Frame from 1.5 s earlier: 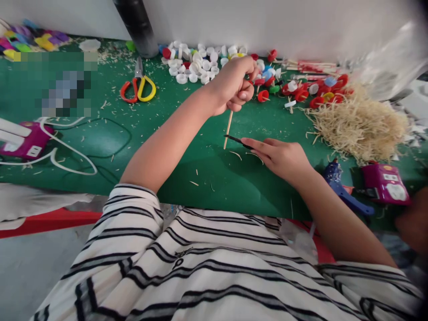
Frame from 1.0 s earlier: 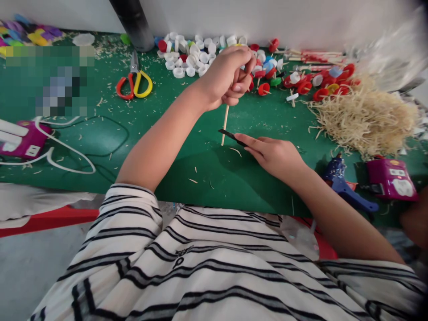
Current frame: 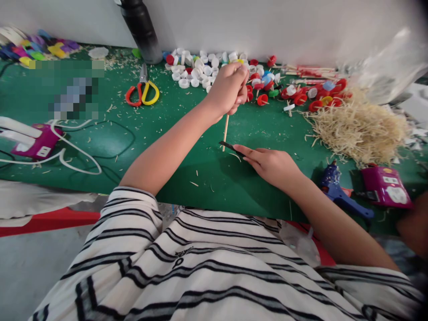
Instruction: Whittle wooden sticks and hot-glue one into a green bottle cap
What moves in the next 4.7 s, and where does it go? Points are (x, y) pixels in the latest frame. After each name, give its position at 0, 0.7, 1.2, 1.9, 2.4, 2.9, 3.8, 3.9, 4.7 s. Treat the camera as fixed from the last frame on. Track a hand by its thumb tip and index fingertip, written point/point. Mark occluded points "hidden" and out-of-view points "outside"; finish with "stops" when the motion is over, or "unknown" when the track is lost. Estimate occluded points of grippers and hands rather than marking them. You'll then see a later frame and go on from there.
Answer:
thin wooden stick: (227, 124) (225, 122) (227, 124) (232, 124) (233, 120) (232, 117) (223, 110) (222, 109) (248, 116)
red and black utility knife: (240, 152) (243, 158) (253, 155) (267, 139) (264, 144) (262, 146) (261, 148) (261, 148) (267, 153)
left hand: (246, 64)/(244, 81) (245, 72)/(238, 81) (251, 76)/(243, 83) (252, 102)/(252, 87) (270, 61)/(254, 91) (259, 64)/(245, 88) (246, 70)/(234, 78) (246, 72)/(233, 76) (256, 113)/(249, 93)
right hand: (247, 158)/(235, 146) (251, 164)/(238, 152) (259, 158)/(246, 148) (272, 146)/(263, 130) (269, 150)/(259, 136) (267, 152)/(256, 137) (267, 153)/(255, 139) (267, 153)/(255, 138) (269, 154)/(262, 148)

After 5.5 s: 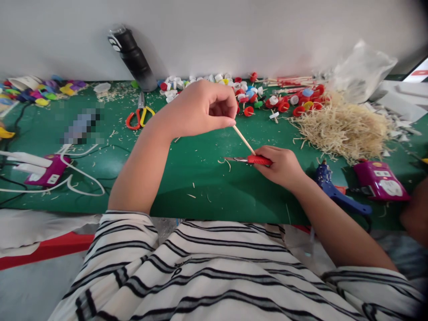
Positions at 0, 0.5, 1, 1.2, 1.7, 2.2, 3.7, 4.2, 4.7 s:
thin wooden stick: (243, 139) (240, 135) (239, 136) (235, 141) (234, 142) (235, 138) (232, 144) (236, 135) (239, 132)
left hand: (235, 127)/(229, 121) (226, 121)/(226, 120) (224, 126)/(220, 121) (221, 135)/(216, 130) (223, 133)/(216, 135) (224, 131)/(212, 128) (214, 133)/(212, 134) (217, 122)/(218, 123) (218, 109)/(215, 110)

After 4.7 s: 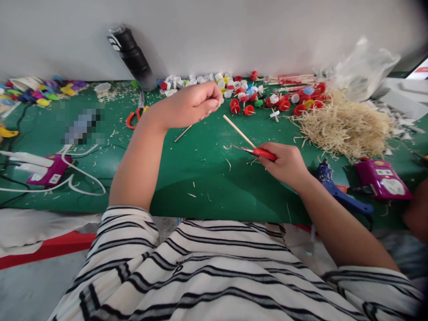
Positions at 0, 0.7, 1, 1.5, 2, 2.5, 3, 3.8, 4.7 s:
thin wooden stick: (239, 131) (241, 131) (242, 130) (244, 128) (235, 133) (225, 129) (223, 127) (223, 132) (226, 134)
red and black utility knife: (259, 152) (259, 152) (259, 151) (259, 150) (251, 147) (247, 150) (248, 149) (252, 151) (247, 149)
left hand: (218, 108)/(215, 109) (223, 122)/(225, 118) (225, 113)/(228, 114) (228, 110)/(234, 113) (223, 110)/(213, 118) (232, 97)/(204, 110) (227, 88)/(218, 102) (240, 58)/(228, 105) (252, 72)/(229, 102)
right hand: (257, 156)/(253, 153) (257, 156)/(253, 153) (256, 155)/(253, 153) (255, 155)/(254, 154) (253, 155)/(249, 139) (254, 156)/(241, 142) (256, 155)/(241, 142) (256, 153)/(240, 144) (252, 153)/(238, 140)

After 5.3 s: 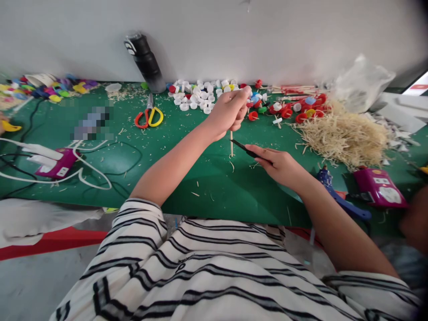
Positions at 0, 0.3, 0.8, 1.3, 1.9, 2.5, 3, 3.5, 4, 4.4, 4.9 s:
red and black utility knife: (252, 153) (249, 152) (248, 153) (250, 157) (246, 155) (250, 164) (249, 153) (247, 151) (247, 151) (251, 153) (252, 154)
left hand: (256, 86)/(239, 106) (250, 86)/(236, 102) (258, 87)/(240, 108) (238, 83)/(223, 103) (251, 86)/(233, 107) (245, 86)/(228, 103) (237, 76)/(227, 107) (244, 79)/(234, 108) (248, 78)/(236, 109) (250, 85)/(237, 111) (248, 81)/(236, 109)
right hand: (257, 158)/(244, 145) (255, 156)/(241, 143) (254, 157)/(240, 144) (255, 161)/(241, 149) (252, 159)/(238, 146) (254, 165)/(240, 156) (254, 156)/(241, 146) (253, 153)/(240, 143) (253, 156)/(240, 143) stops

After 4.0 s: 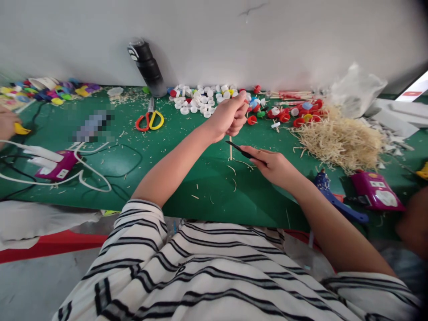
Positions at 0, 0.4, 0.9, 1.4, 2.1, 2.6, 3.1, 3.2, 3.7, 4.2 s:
left hand: (247, 84)/(235, 114) (249, 90)/(237, 115) (247, 87)/(235, 114) (248, 89)/(235, 114) (241, 86)/(231, 112) (238, 82)/(230, 113) (236, 84)/(228, 112) (236, 85)/(228, 112) (234, 84)/(227, 113) (244, 84)/(231, 116)

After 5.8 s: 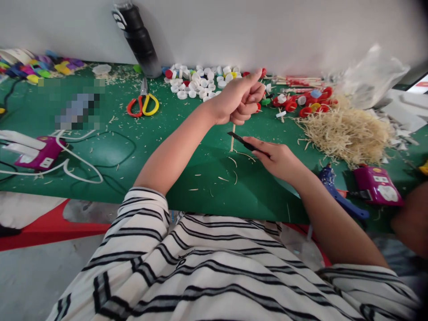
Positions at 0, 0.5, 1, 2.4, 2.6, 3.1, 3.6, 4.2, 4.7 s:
left hand: (268, 64)/(252, 98) (260, 63)/(246, 95) (267, 60)/(250, 99) (272, 67)/(252, 92) (269, 79)/(253, 91) (274, 77)/(254, 98) (270, 71)/(252, 98) (267, 74)/(253, 98) (260, 79)/(248, 93)
right hand: (255, 152)/(242, 137) (254, 157)/(240, 146) (253, 149)/(240, 136) (255, 146)/(253, 138) (255, 145)/(255, 142) (253, 146)/(254, 143) (250, 148)/(253, 152) (252, 146)/(255, 147) (246, 156)/(252, 159)

